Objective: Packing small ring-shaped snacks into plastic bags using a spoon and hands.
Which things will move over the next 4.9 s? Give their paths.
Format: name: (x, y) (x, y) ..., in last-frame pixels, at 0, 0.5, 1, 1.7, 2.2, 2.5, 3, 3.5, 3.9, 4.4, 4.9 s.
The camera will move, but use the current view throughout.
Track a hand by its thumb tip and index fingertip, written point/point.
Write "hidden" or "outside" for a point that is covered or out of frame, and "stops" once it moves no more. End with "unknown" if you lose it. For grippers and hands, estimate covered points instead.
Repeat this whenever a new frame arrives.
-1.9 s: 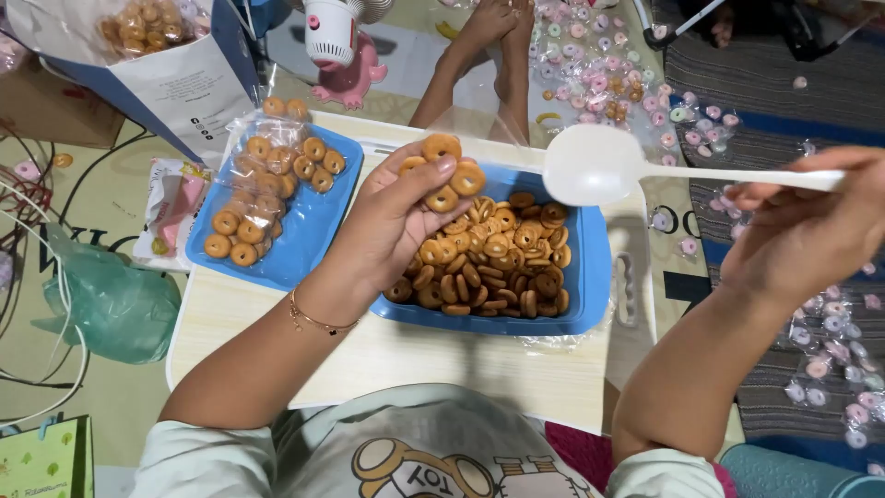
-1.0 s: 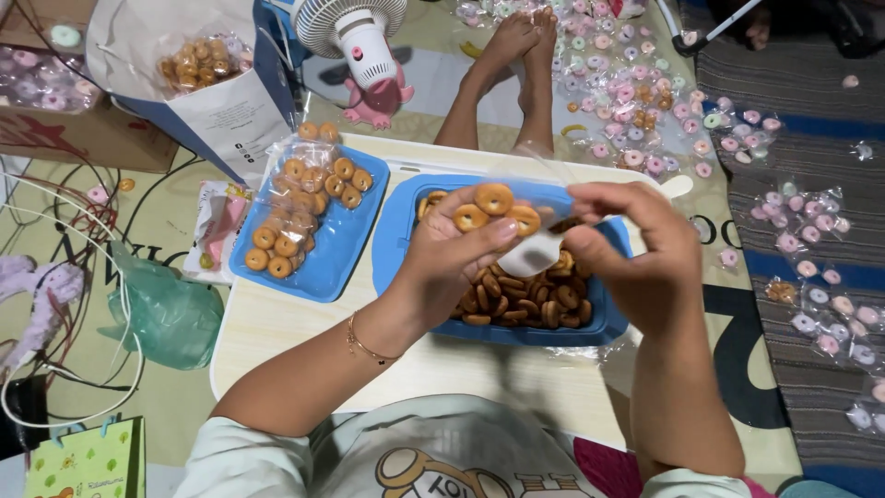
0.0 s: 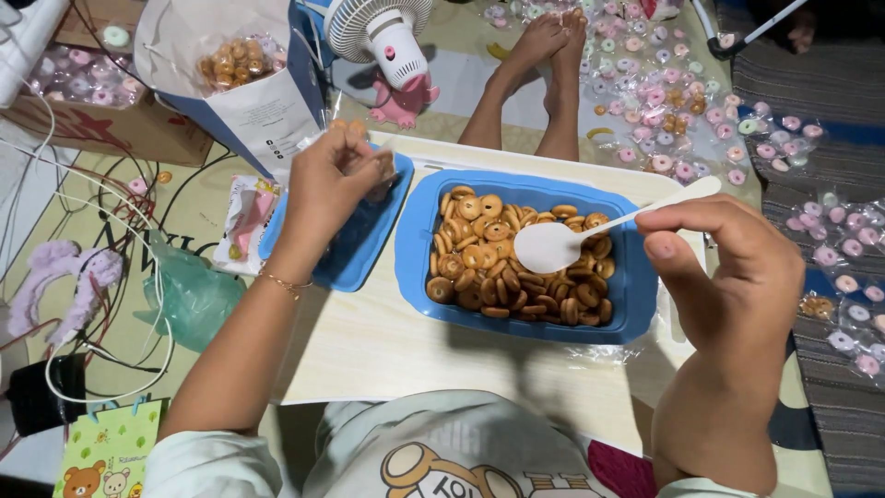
small clear snack bag: (362, 173) (346, 180) (323, 177) stops
empty clear plastic bag: hidden hidden hidden hidden hidden (692, 346) (646, 260) (535, 278) (540, 301) hidden hidden
left hand: (381, 166)/(370, 167) (363, 150)/(359, 137) (344, 180)/(331, 159) (565, 398)/(601, 377) (553, 401)/(588, 375) (555, 405)/(590, 374) (564, 475)/(585, 474) (518, 266)/(539, 267) (542, 298)/(552, 300) (574, 388)/(586, 379) (591, 330)/(574, 328)
right hand: (647, 236)/(649, 224) (645, 242)/(649, 222) (746, 241)/(752, 225) (617, 371)/(611, 335) (619, 355)/(622, 347) (751, 329)/(764, 325) (680, 311)/(711, 295) (538, 401)/(568, 367) (590, 297)/(585, 285) (737, 353)/(775, 329) (621, 330)/(637, 317)

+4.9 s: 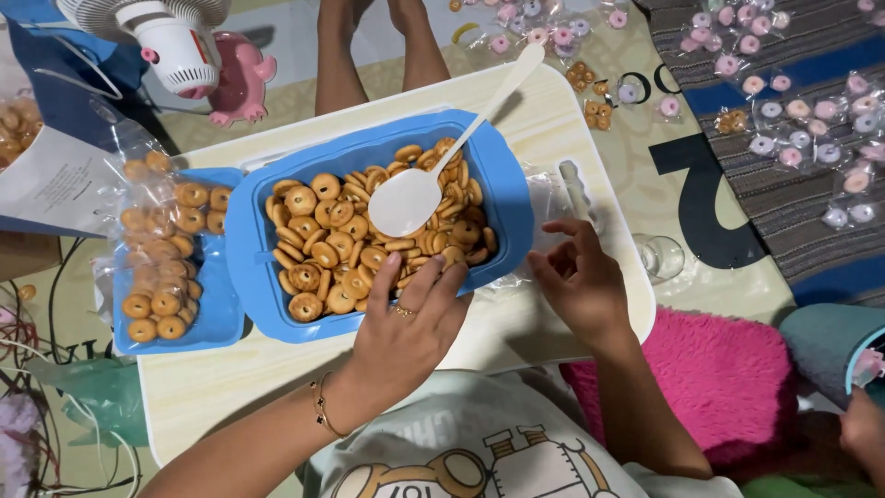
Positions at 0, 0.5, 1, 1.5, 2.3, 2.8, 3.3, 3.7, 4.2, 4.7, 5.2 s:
white plastic spoon: (445, 160) (445, 160) (445, 160) (445, 160) (452, 173) (487, 148) (456, 142) (529, 117) (511, 118) (503, 92) (514, 117)
small clear snack bag: hidden (521, 270) (556, 228) (320, 300) (348, 227) (211, 180) (222, 176) (291, 192) (316, 200) (318, 188) (311, 202)
left hand: (469, 289)/(453, 293) (474, 283)/(465, 286) (413, 336)/(416, 324) (327, 298)/(313, 287) (353, 264)/(343, 262) (212, 199)/(204, 195) (202, 190)/(222, 167) (287, 201)/(296, 192) (309, 205)/(326, 193) (287, 194)/(315, 150) (279, 203)/(325, 157)
right hand: (533, 257)/(549, 235) (516, 254)/(531, 235) (592, 209)/(609, 196) (342, 299)/(306, 239) (462, 164)/(463, 111) (521, 67)/(519, 16) (499, 21)/(500, 45) outside/(661, 10) (710, 10)/(677, 39) (729, 95)/(690, 48) (741, 81)/(697, 73)

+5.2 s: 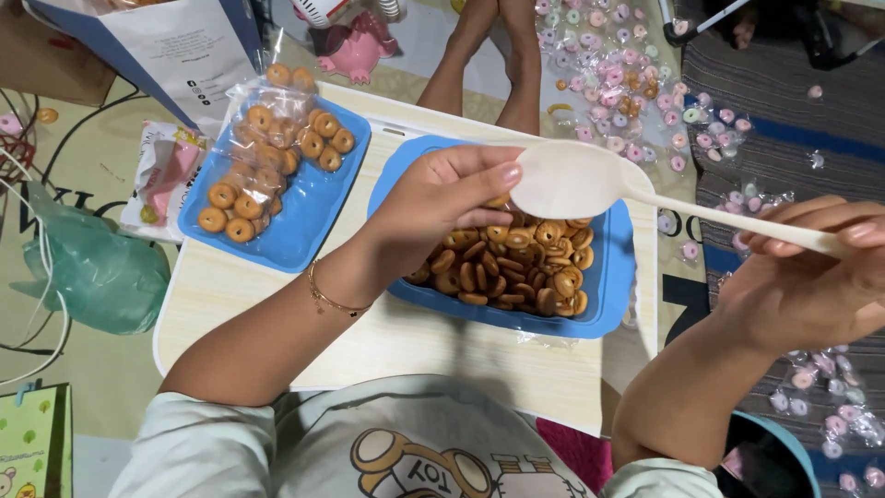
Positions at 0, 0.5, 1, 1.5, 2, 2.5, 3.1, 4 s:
white plastic spoon: (657, 199) (695, 198) (627, 221) (589, 200) (607, 197) (598, 203) (688, 191) (659, 174)
small clear snack bag: (514, 187) (496, 161) (477, 141) (489, 154) (490, 156) (488, 149) (521, 179) (504, 178)
left hand: (511, 177)/(531, 159) (495, 166)/(516, 139) (455, 133)/(484, 115) (475, 148)/(502, 132) (474, 149)/(501, 133) (470, 146)/(495, 127) (498, 181)/(522, 154) (499, 182)/(513, 149)
right hand: outside/(850, 232) outside/(833, 257) (759, 170)/(740, 184) (691, 145)/(676, 158) (739, 140)/(721, 157) (728, 134)/(703, 156) outside/(868, 216) (852, 286)/(835, 244)

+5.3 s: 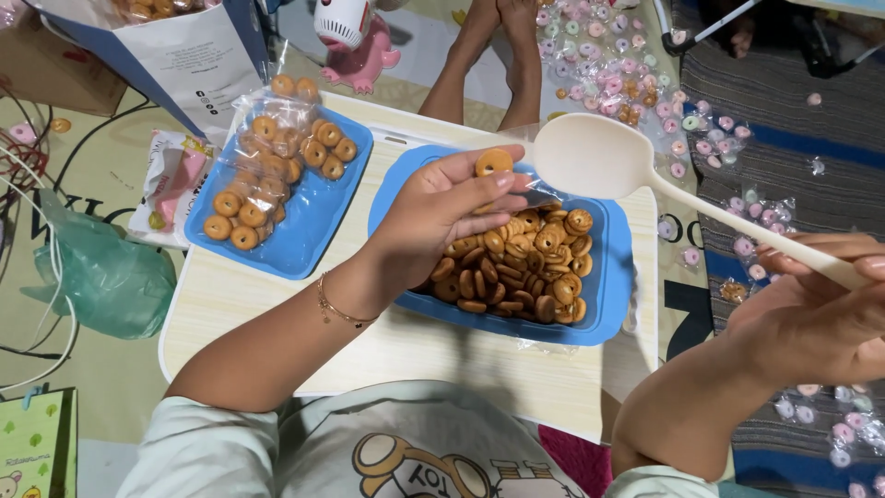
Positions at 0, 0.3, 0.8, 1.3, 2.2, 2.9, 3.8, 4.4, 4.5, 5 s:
white plastic spoon: (678, 194) (675, 194) (672, 195) (680, 192) (683, 198) (689, 198) (647, 208) (631, 210) (625, 212) (612, 209)
small clear snack bag: (509, 177) (509, 180) (509, 178) (511, 179) (513, 181) (512, 180) (514, 187) (466, 140) (468, 143) (482, 152)
left hand: (502, 181)/(519, 157) (503, 181)/(523, 158) (505, 184)/(527, 159) (509, 188)/(529, 161) (509, 191)/(529, 161) (506, 191)/(525, 161) (518, 206)/(533, 187) (453, 137)/(480, 115) (456, 141)/(483, 117) (472, 151)/(495, 130)
right hand: outside/(857, 258) outside/(857, 255) outside/(858, 250) outside/(859, 246) outside/(867, 248) outside/(821, 263) (877, 269)/(835, 237) (756, 170)/(732, 179) (735, 160)/(713, 178) (730, 140)/(701, 165)

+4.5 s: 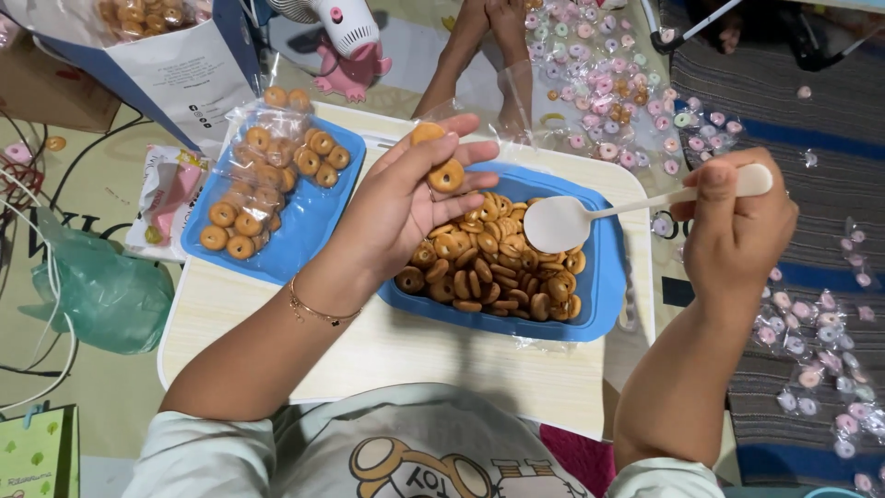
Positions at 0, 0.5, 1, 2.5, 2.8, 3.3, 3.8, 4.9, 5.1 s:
white plastic spoon: (615, 210) (603, 207) (591, 208) (587, 223) (675, 200) (669, 192) (681, 190) (573, 217) (654, 201)
small clear snack bag: (456, 145) (470, 154) (475, 157) (468, 160) (485, 168) (498, 185) (487, 179) (460, 155) (475, 164)
left hand: (444, 144)/(470, 120) (460, 154)/(483, 132) (460, 155)/(484, 133) (456, 156)/(479, 134) (471, 167)/(499, 146) (486, 184)/(510, 162) (478, 173)/(507, 150) (444, 146)/(471, 122) (458, 155)/(490, 135)
right hand: (721, 155)/(701, 174) (716, 136)/(689, 162) (701, 147)/(683, 158) (704, 147)/(679, 168) (883, 176)/(820, 186) (884, 253)/(835, 233) outside/(856, 228) (699, 148)/(677, 169) (846, 160)/(791, 179)

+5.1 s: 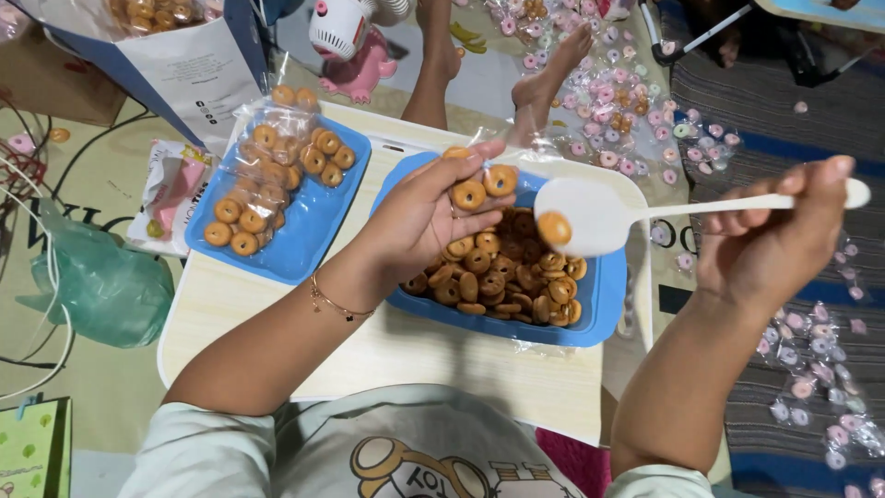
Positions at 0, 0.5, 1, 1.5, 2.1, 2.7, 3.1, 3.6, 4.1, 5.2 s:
white plastic spoon: (661, 210) (659, 217) (669, 198) (665, 219) (656, 217) (638, 205) (591, 228) (599, 230) (625, 228) (625, 228)
small clear snack bag: (484, 173) (507, 201) (500, 192) (492, 190) (496, 196) (412, 126) (457, 157) (517, 208) (537, 228) (448, 189)
left hand: (468, 164)/(499, 144) (500, 204)/(521, 202) (506, 199)/(521, 169) (503, 198)/(517, 181) (502, 197)/(522, 192) (410, 123)/(430, 90) (451, 151)/(479, 124) (509, 206)/(543, 179) (536, 235)/(555, 208) (461, 167)/(457, 161)
right hand: (851, 172)/(797, 190) (833, 278)/(807, 266) (843, 337)/(822, 290) (836, 348)/(821, 301) (847, 352)/(821, 299) (827, 188)/(776, 186) (676, 222)/(679, 222) (642, 218)/(659, 180) (580, 233)/(581, 228) (579, 246)/(587, 219)

